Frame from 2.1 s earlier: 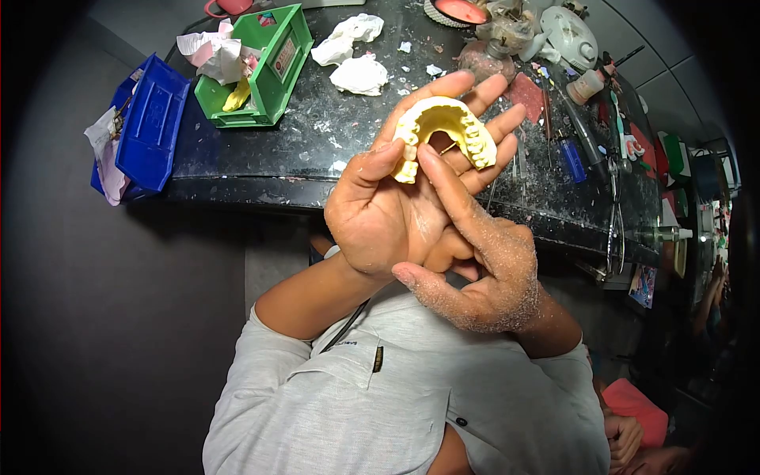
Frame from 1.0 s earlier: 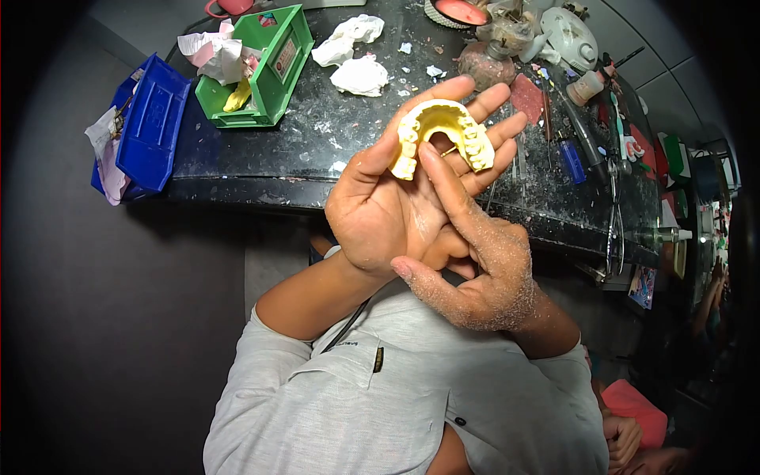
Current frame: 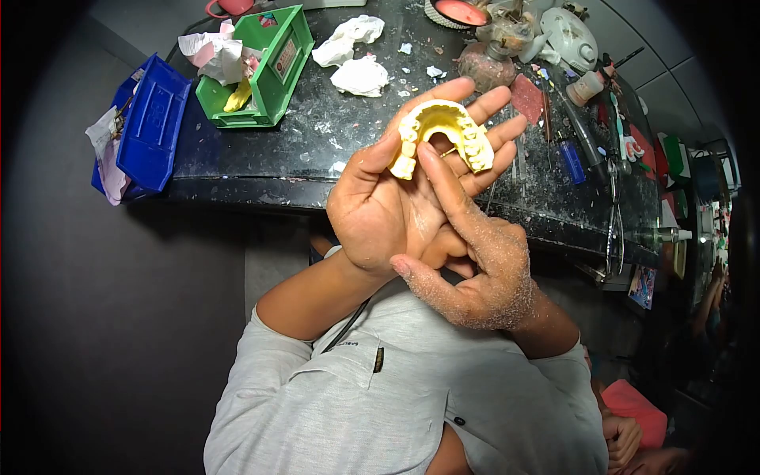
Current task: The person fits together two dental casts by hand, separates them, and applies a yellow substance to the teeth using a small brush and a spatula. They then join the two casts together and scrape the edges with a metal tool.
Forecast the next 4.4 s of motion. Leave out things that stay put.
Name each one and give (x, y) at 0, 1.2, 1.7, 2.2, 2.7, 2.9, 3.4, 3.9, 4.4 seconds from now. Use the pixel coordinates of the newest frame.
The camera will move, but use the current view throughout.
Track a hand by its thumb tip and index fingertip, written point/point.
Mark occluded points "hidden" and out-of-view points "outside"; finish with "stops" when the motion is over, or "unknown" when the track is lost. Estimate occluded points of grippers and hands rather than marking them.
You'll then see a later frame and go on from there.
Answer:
yellow horseshoe-shaped dental cast: hidden (444, 122) (436, 113) (435, 113) (441, 136) (455, 172) (469, 199) stops

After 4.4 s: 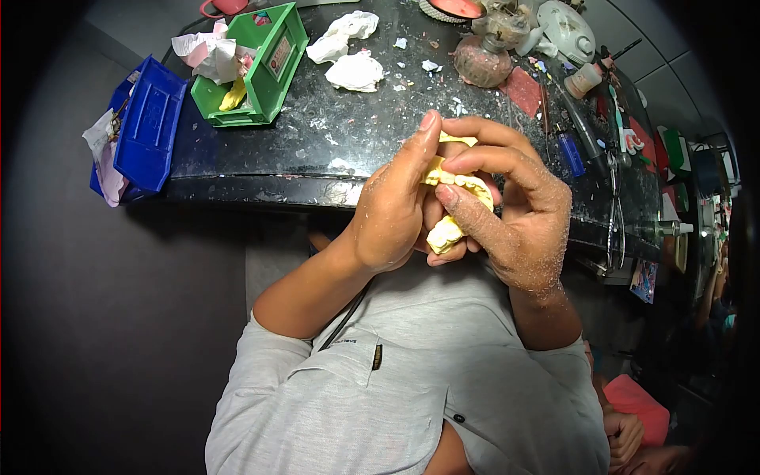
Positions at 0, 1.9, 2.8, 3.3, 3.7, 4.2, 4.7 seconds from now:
yellow horseshoe-shaped dental cast: (464, 191) (464, 195) (465, 192) (465, 192) (466, 193) (435, 239) (427, 254)
left hand: (409, 116)/(488, 182) (412, 118)/(485, 180) (409, 112)/(488, 188) (404, 116)/(482, 179) (407, 117)/(486, 178) (419, 120)/(458, 216) (442, 138)/(448, 268)
right hand: (447, 197)/(453, 166) (448, 198)/(449, 170) (446, 197)/(454, 166) (446, 197)/(451, 167) (446, 197)/(450, 172) (431, 273)/(451, 193) (416, 287)/(453, 211)

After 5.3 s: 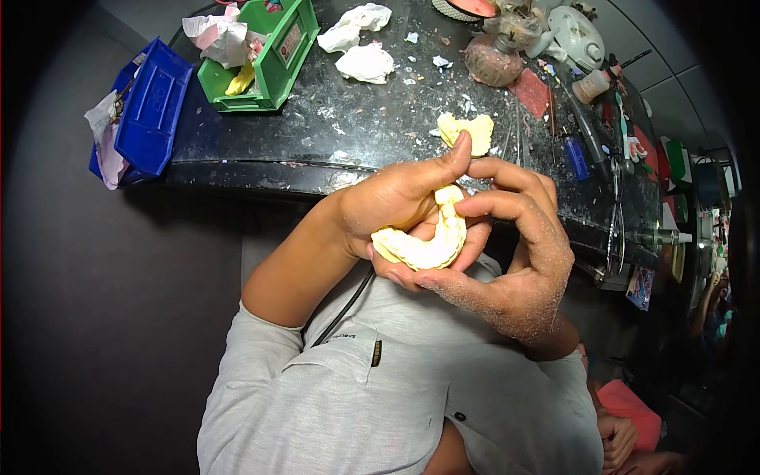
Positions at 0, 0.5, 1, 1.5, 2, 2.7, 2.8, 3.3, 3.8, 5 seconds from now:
yellow horseshoe-shaped dental cast: (436, 243) (437, 244) (437, 243) (438, 242) (392, 58) (381, 1) (382, 0) (399, 36) (400, 42) hidden
wooden-handled wax knife: (551, 110) (551, 110) (551, 110) (551, 110) (551, 110) (584, 107) (598, 93) (604, 79) (595, 61) (601, 60)
left hand: (455, 133)/(456, 261) (456, 133)/(456, 259) (454, 133)/(460, 256) (453, 135)/(454, 258) (383, 38)/(387, 38) (437, 53)/outside (435, 56)/outside (412, 82)/(413, 21) (408, 85)/(430, 31) unknown

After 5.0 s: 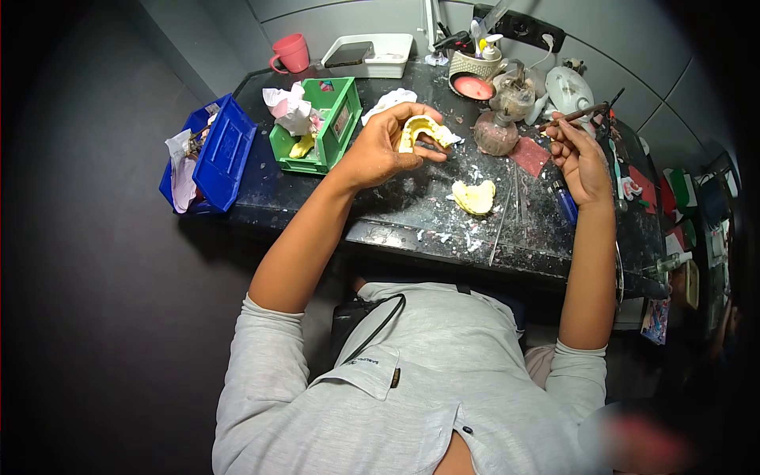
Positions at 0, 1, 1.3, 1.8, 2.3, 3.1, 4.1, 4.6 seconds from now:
yellow horseshoe-shaped dental cast: hidden (414, 113) (413, 111) (404, 115) (394, 117) (391, 110) (422, 172) (428, 198)
wooden-handled wax knife: (575, 115) (577, 108) (572, 110) (568, 109) (564, 113) (562, 117) (541, 151) (528, 170)
right hand: (565, 121)/(553, 115) (561, 108)/(562, 100) (563, 110)/(563, 104) (575, 108)/(566, 109) (572, 112)/(564, 115) (576, 113)/(568, 122) (507, 163)/(507, 166) (457, 206)/(452, 200)

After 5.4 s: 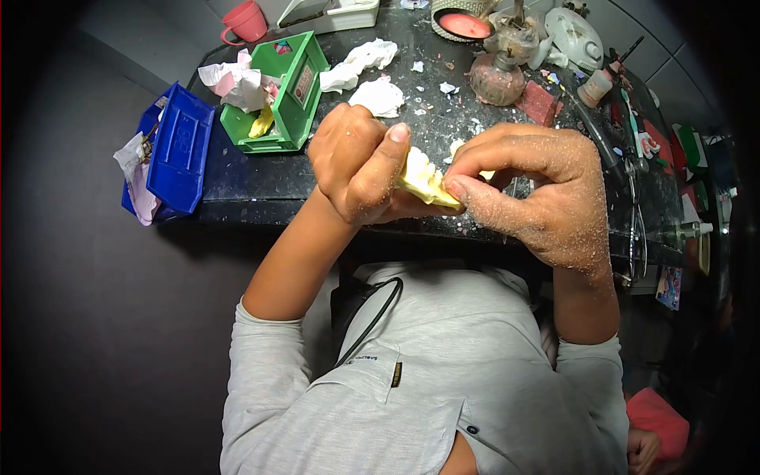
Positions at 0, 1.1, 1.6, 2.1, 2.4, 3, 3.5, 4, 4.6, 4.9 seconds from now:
yellow horseshoe-shaped dental cast: (423, 180) (363, 77) (424, 124) (415, 146) (416, 129) (430, 101) (433, 100) (438, 108) (424, 126) (412, 133)
left hand: (460, 197)/(411, 128) (427, 90)/(361, 39) (397, 65)/(452, 115) (403, 68)/(447, 143) (402, 68)/(440, 133) (383, 80)/(430, 82) (388, 88)/(430, 82) (388, 86)/(436, 86) (394, 72)/(443, 112) (397, 72)/(440, 121)
right hand: (462, 190)/(458, 178) (538, 126)/(537, 115) (507, 188)/(516, 114) (427, 258)/(424, 166) (418, 266)/(424, 179) (369, 263)/(437, 142) (373, 251)/(451, 133) (385, 234)/(470, 120) (394, 260)/(458, 129) (396, 274)/(448, 137)

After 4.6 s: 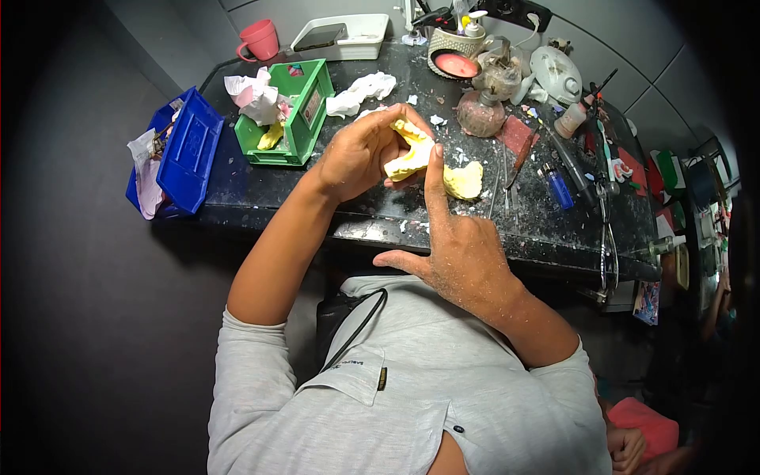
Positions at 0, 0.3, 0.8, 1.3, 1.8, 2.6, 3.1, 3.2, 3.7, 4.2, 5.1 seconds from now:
yellow horseshoe-shaped dental cast: (416, 150) (405, 155) (411, 155) (427, 130) (424, 127) (423, 120) (425, 122) (425, 121) (427, 123) (428, 125) (427, 130)
wooden-handled wax knife: (522, 152) (522, 152) (522, 152) (525, 155) (551, 158) (519, 149) (518, 148) (519, 148) (522, 145) (525, 142) (528, 140)
left hand: (395, 104)/(432, 139) (398, 103)/(429, 147) (396, 103)/(429, 140) (385, 103)/(427, 114) (381, 101)/(423, 107) (382, 95)/(421, 102) (385, 99)/(422, 102) (384, 99)/(421, 102) (385, 100)/(422, 104) (385, 101)/(425, 105) (384, 99)/(425, 112)
right hand: (384, 265)/(443, 154) (385, 277)/(435, 160) (405, 253)/(452, 141) (515, 145)/(533, 148) (553, 142)/(544, 135) (511, 156)/(509, 142) (511, 152)/(505, 141) unknown

